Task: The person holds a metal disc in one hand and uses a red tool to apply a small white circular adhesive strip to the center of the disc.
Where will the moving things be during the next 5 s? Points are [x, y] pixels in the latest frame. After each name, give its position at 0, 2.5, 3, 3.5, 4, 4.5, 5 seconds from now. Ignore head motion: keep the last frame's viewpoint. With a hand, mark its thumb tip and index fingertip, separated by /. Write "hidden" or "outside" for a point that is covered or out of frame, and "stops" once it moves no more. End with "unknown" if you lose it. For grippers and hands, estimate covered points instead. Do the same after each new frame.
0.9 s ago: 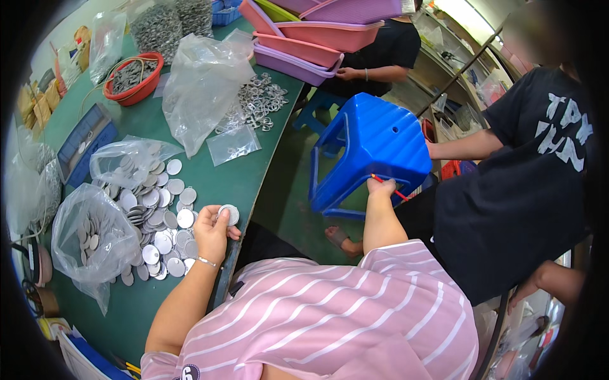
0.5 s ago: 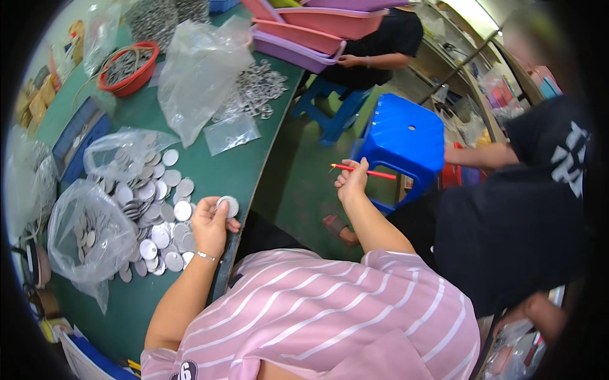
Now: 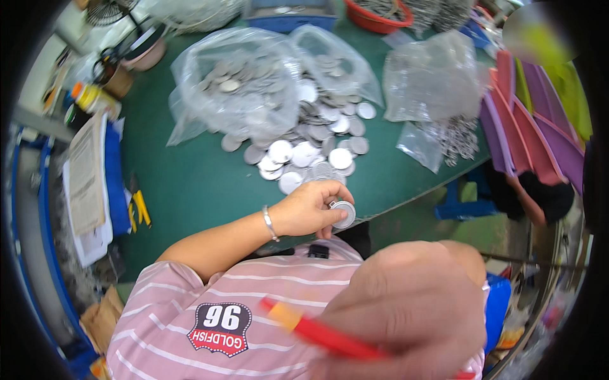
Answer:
red pencil tool: [347, 344] hidden hidden hidden [538, 342] outside [422, 196]
round metal disc: [343, 214] [248, 205] stops

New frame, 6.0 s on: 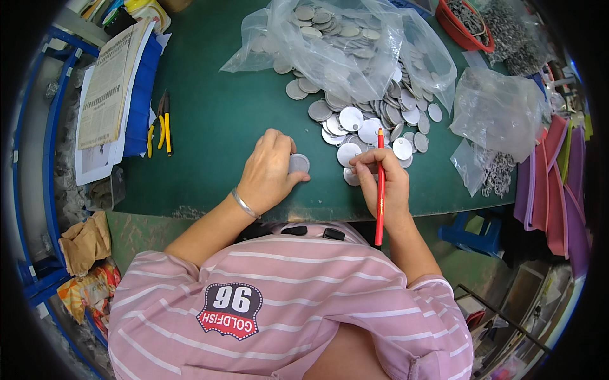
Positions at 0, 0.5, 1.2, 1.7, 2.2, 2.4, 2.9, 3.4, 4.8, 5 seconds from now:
red pencil tool: [381, 188] [407, 168] [404, 180] [398, 184] [396, 186] [394, 186] [404, 182] [364, 190] [377, 186] [380, 187]
round metal disc: [298, 164] [316, 153] [316, 154] [311, 150] [313, 152] [313, 154] [312, 153] [313, 153] [329, 151] [335, 153]
left hand: [302, 172]/[292, 149] [318, 153]/[317, 135] [319, 154]/[317, 136] [314, 146]/[311, 132] [316, 149]/[312, 133] [317, 153]/[314, 136] [315, 152]/[311, 135] [311, 147]/[311, 136] [310, 143]/[321, 135] [314, 146]/[321, 144]
right hand: [361, 163]/[362, 157] [380, 140]/[373, 131] [367, 154]/[368, 154] [359, 157]/[361, 154] [354, 162]/[356, 163] [350, 162]/[353, 164] [359, 157]/[359, 162] [328, 170]/[341, 147] [342, 164]/[360, 139] [349, 159]/[358, 143]

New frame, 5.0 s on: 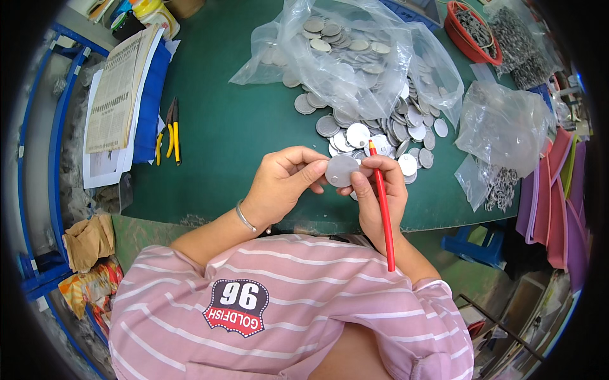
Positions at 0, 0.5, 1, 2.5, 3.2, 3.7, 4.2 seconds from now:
red pencil tool: [383, 205] [389, 202] [401, 200] [410, 204] [382, 206] [401, 205] [416, 211]
round metal disc: [342, 171] [339, 165] [350, 159] hidden hidden hidden hidden
round metal disc: [304, 104] [304, 104] [304, 104] [305, 103] [336, 162] [332, 166] [334, 174]
left hand: [321, 164]/[328, 162] [316, 155]/[322, 154] outside [307, 107]/[297, 89] [333, 161]/[330, 149] [337, 165]/[334, 152] [341, 174]/[336, 159]
right hand: [355, 178]/[364, 162] [360, 170]/[372, 157] [370, 168]/[385, 154] [392, 165]/[396, 160] [351, 176]/[365, 164] [378, 171]/[383, 147] [381, 183]/[382, 186]

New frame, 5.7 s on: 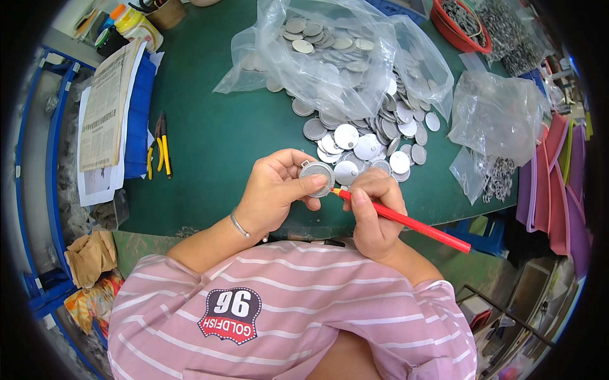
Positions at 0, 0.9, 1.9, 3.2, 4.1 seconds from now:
red pencil tool: [402, 219] [373, 219] [386, 225] [383, 215] [377, 207]
round metal disc: [316, 180] [314, 173] [312, 174] [318, 165] [335, 178]
left hand: [323, 176]/[320, 166] [316, 166]/[315, 160] [315, 169]/[313, 161] [312, 164]/[312, 149] [320, 172]/[326, 174]
right hand: [355, 192]/[360, 197] [354, 186]/[356, 168] [344, 193]/[347, 195] [359, 188]/[365, 163] [351, 175]/[358, 169]

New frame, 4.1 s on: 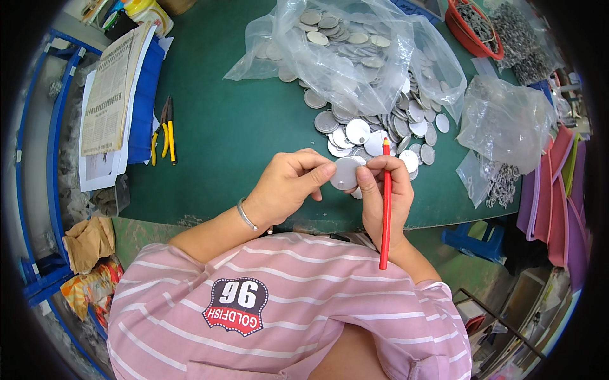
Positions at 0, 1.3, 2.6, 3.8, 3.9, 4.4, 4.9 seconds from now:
red pencil tool: [386, 204] [403, 200] [409, 208] [407, 219] stops
round metal disc: [325, 122] [318, 133] [330, 170] stops
left hand: [330, 165]/[336, 168] [323, 138]/[316, 117] [333, 163]/[333, 154] [329, 160]/[328, 154] [330, 159]/[328, 155] [331, 160]/[330, 159] [326, 161]/[338, 165]
right hand: [362, 171]/[369, 165] [385, 166]/[386, 160] [372, 183]/[377, 185] [365, 191]/[373, 195] stops

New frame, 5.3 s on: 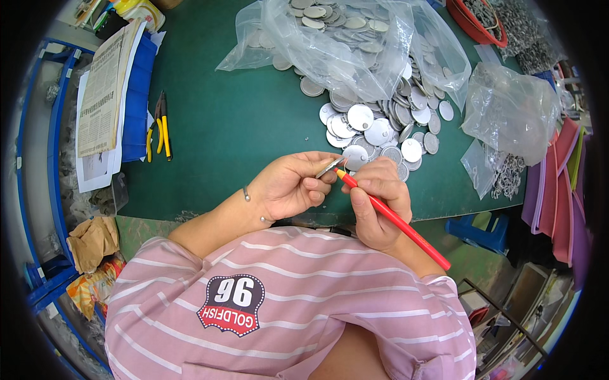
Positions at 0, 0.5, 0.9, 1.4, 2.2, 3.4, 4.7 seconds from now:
red pencil tool: [395, 218] [404, 219] [399, 218] [408, 218] [404, 222] [405, 198] [399, 204]
round metal disc: [330, 167] [327, 158] [327, 160] [328, 160] [328, 162] [349, 161] hidden
left hand: [326, 161]/[345, 160] [324, 145]/[323, 145] [325, 148]/[322, 144] [328, 148]/[323, 142] [327, 152]/[322, 145] [328, 155]/[336, 151] [337, 142]/[328, 111]
right hand: [351, 190]/[364, 186] [359, 188]/[369, 188] [353, 188]/[363, 188] [362, 188]/[372, 189] [361, 190]/[374, 184] [381, 160]/[381, 152] [377, 167]/[377, 155]

